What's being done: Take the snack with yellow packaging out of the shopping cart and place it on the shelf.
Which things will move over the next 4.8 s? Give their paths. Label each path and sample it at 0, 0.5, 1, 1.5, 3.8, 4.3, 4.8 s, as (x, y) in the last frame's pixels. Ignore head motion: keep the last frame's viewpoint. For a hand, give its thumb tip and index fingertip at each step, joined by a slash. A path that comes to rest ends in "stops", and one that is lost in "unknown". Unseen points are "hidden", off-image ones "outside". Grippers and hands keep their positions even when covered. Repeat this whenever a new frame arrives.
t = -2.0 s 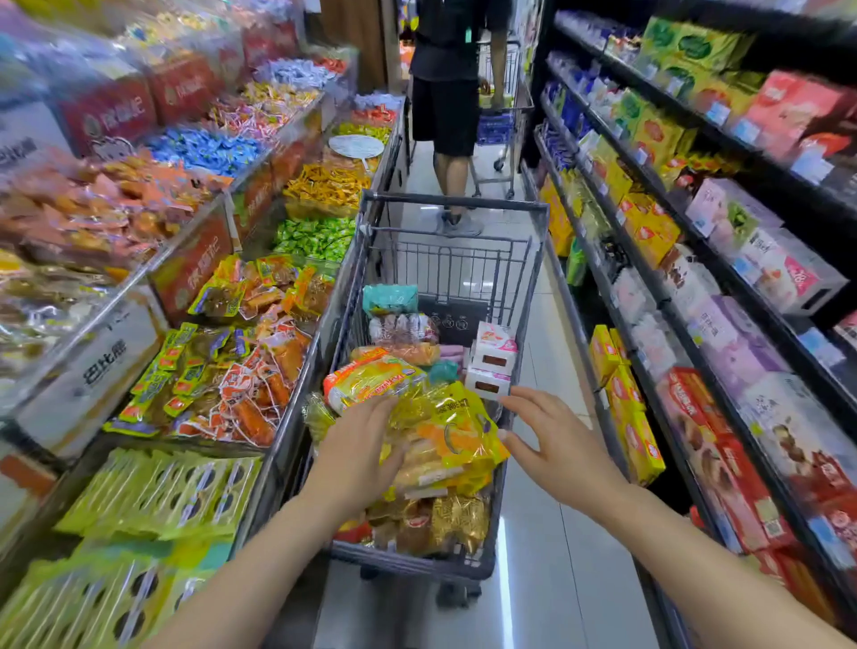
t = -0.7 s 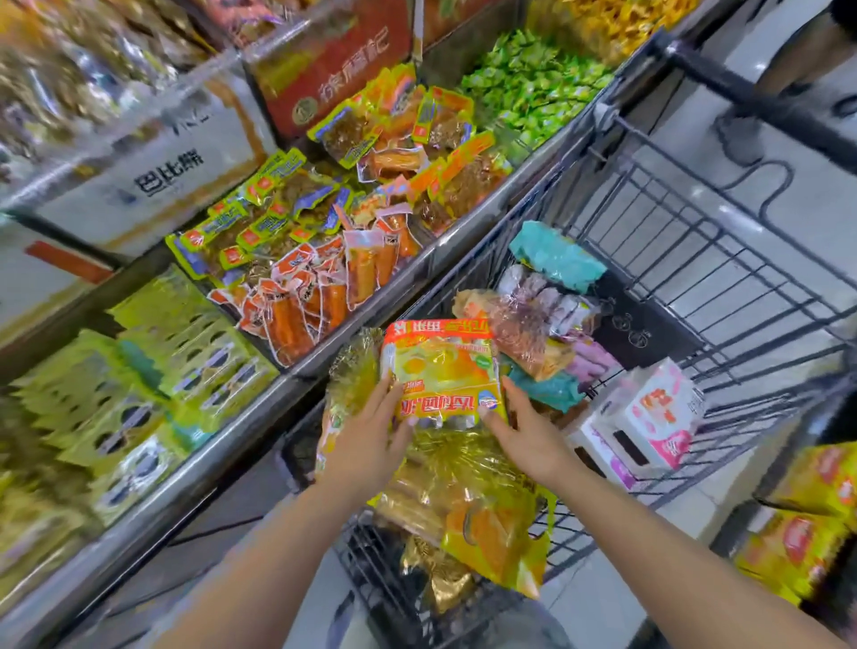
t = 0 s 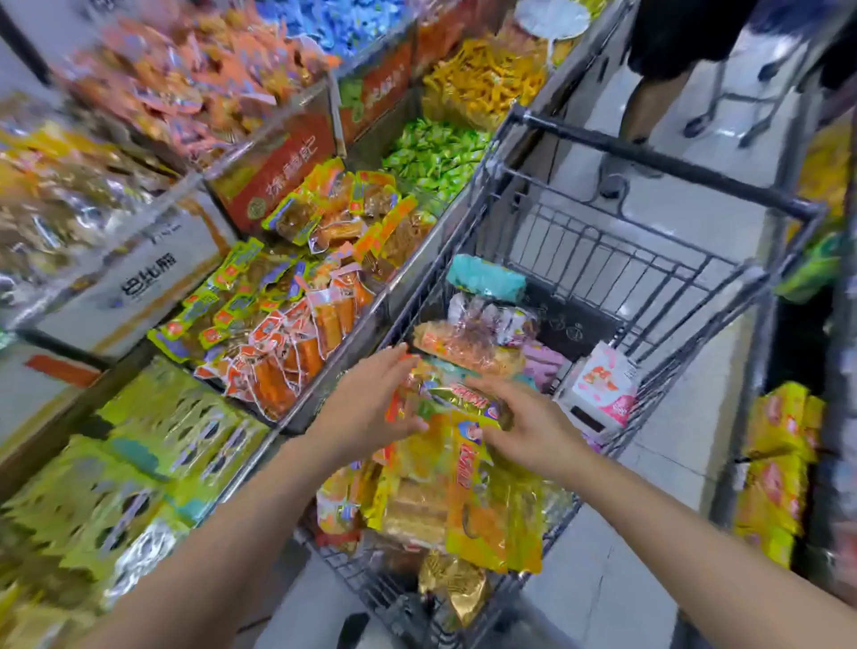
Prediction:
yellow and orange pie snack bag: (442, 399) (475, 463) (584, 524) hidden hidden hidden hidden
left hand: (426, 426)/(410, 358) (452, 496)/(474, 406) (534, 524)/(541, 449) unknown
right hand: (474, 429)/(465, 378) (496, 496)/(509, 426) outside/(758, 644) unknown

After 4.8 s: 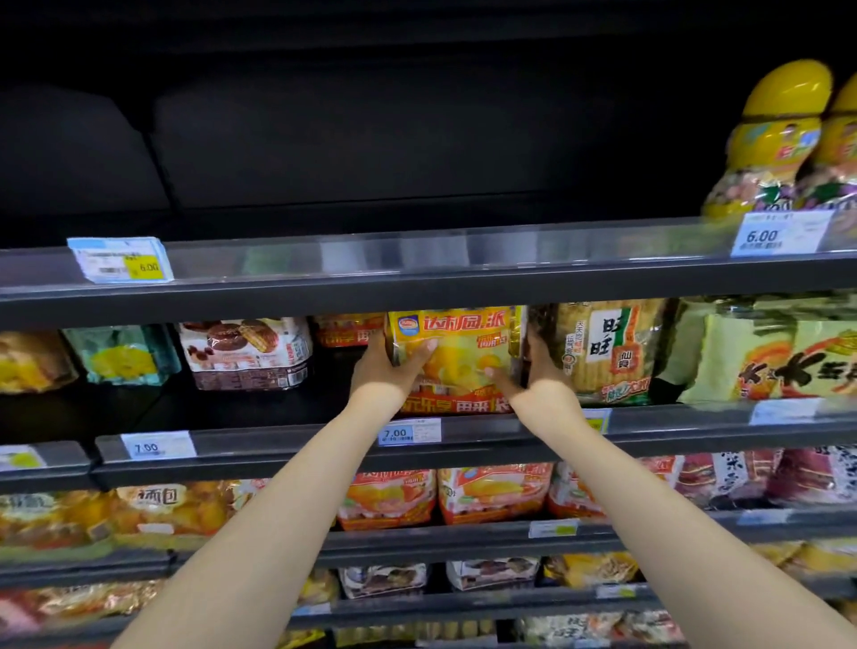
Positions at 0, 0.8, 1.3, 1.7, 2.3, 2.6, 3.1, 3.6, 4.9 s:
left hand: (434, 336)/(399, 331) (438, 358)/(403, 319) (355, 464)/(344, 408) outside unknown
right hand: (487, 367)/(524, 325) (485, 356)/(516, 304) (443, 430)/(446, 373) (156, 630)/(165, 560) unknown

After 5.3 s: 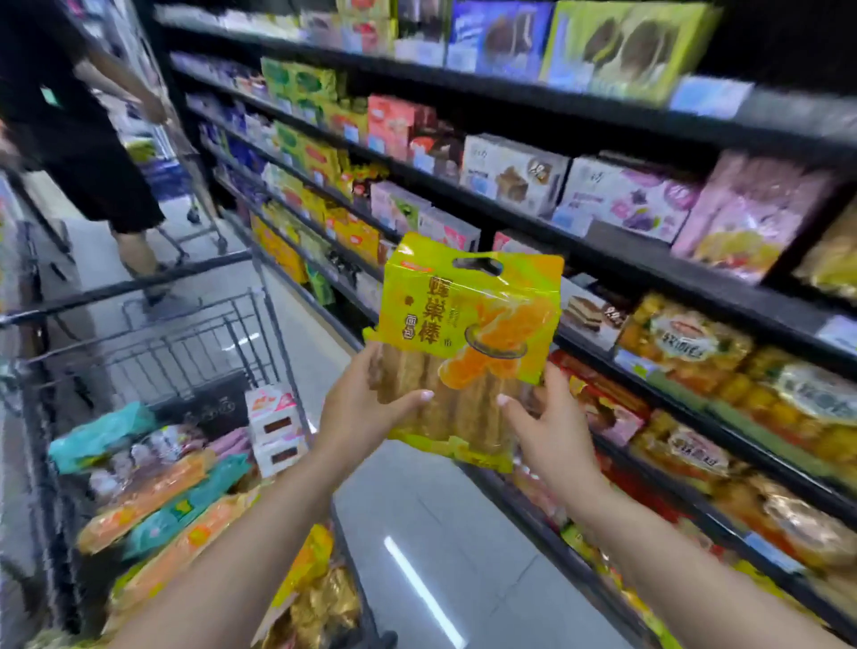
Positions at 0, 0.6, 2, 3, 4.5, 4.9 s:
yellow bag of honeycomb bread sticks: (462, 351) outside outside outside outside outside
left hand: (433, 397)/(405, 355) (830, 282)/(756, 184) outside outside (664, 362)/(647, 320) (436, 496)/(404, 452)
right hand: (497, 395)/(510, 364) outside outside outside (745, 354)/(711, 319) (514, 437)/(484, 405)

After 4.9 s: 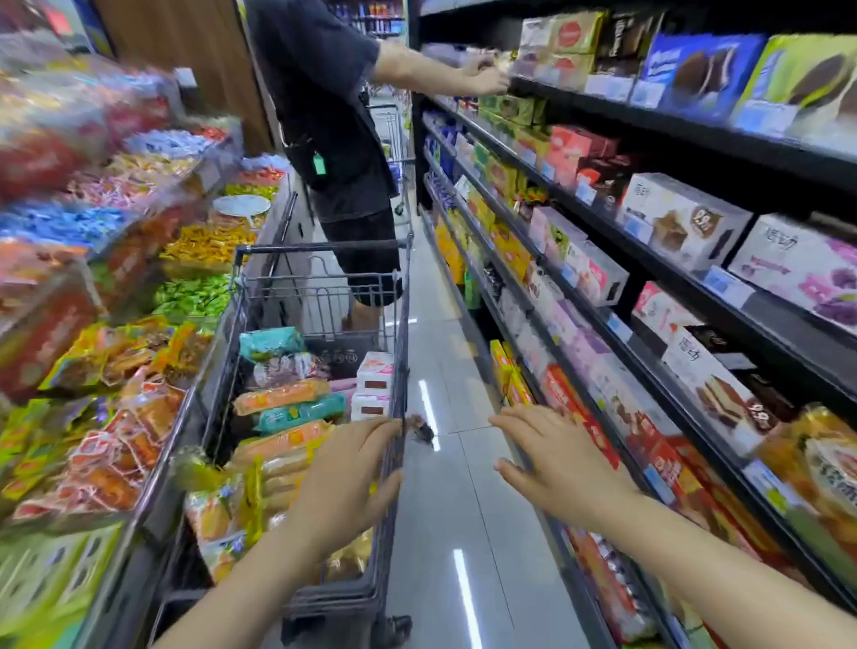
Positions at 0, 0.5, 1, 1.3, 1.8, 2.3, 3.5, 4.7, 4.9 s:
yellow bag of honeycomb bread sticks: (288, 479) (288, 479) (288, 479) (302, 469) (316, 490) (326, 451) (701, 298) hidden hidden
left hand: (403, 473)/(400, 430) (253, 505)/(247, 463) (265, 470)/(262, 440) (274, 459)/(281, 433) (299, 476)/(304, 447) (312, 444)/(304, 428) (631, 319)/(627, 262) unknown
right hand: (492, 459)/(490, 425) (339, 464)/(343, 433) (326, 481)/(336, 463) (290, 499)/(308, 508) (293, 500)/(296, 538) (329, 465)/(337, 457) (722, 387)/(781, 361) unknown

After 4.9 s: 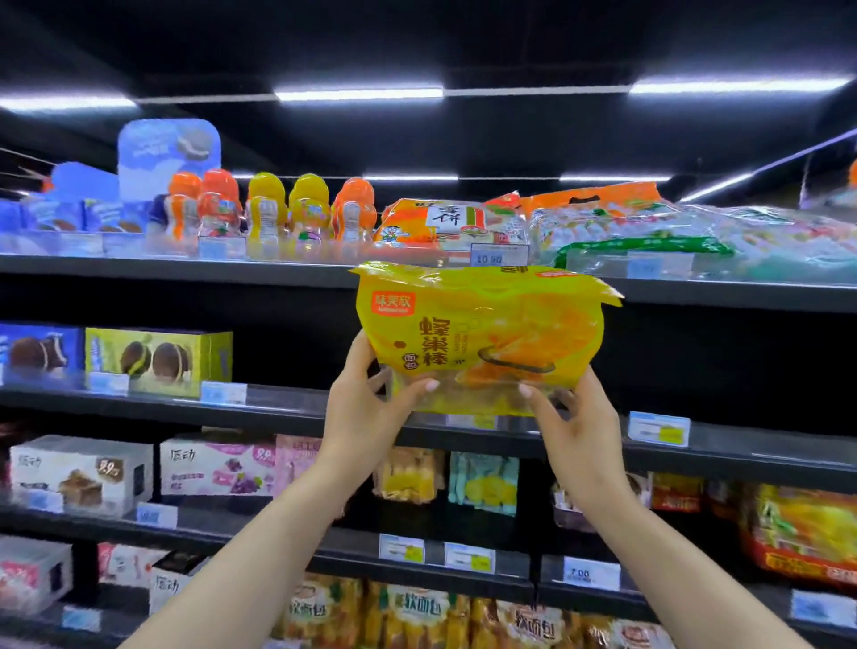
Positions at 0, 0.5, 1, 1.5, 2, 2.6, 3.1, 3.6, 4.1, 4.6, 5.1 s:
yellow bag of honeycomb bread sticks: (482, 340) (454, 336) (429, 322) (390, 315) (383, 330) (393, 334) (405, 335) (404, 346) (414, 342) (444, 343) (433, 343)
left hand: (434, 381)/(404, 331) (419, 372)/(397, 330) (406, 362)/(386, 321) (359, 342)/(284, 281) (354, 350)/(305, 296) (367, 368)/(339, 331) (374, 359)/(368, 347) (368, 364)/(366, 346) (379, 345)/(380, 345) (410, 328)/(399, 324) (414, 320)/(381, 312)
right hand: (522, 384)/(534, 354) (488, 378)/(492, 352) (482, 346)/(488, 317) (449, 334)/(465, 290) (456, 357)/(484, 335) (458, 326)/(462, 315) (449, 337)/(465, 316) (441, 335)/(457, 314) (453, 331)/(469, 318) (492, 337)/(503, 332) (476, 345)/(497, 338)

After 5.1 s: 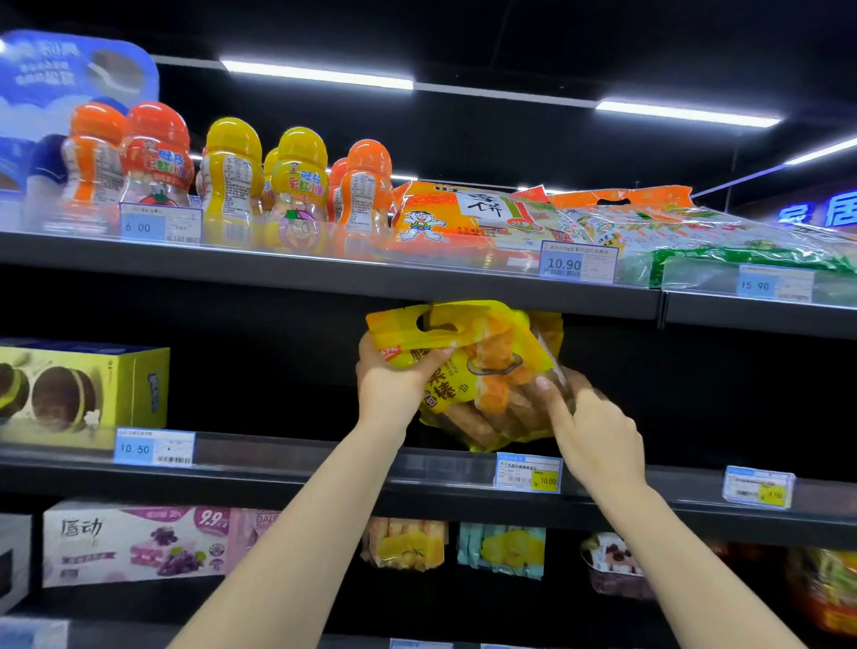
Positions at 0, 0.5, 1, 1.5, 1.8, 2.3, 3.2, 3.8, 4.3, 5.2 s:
yellow bag of honeycomb bread sticks: (479, 375) (477, 378) (499, 380) (493, 379) (491, 380) (513, 385) hidden hidden hidden hidden
left hand: (456, 343)/(395, 328) (457, 358)/(417, 348) (475, 390)/(446, 343) (464, 424)/(418, 340) (452, 422)/(430, 368) (458, 489)/(431, 420) unknown
right hand: (543, 380)/(556, 368) (538, 386)/(566, 331) (540, 357)/(574, 317) (538, 410)/(588, 351) (534, 413)/(568, 349) (565, 506)/(565, 440) unknown

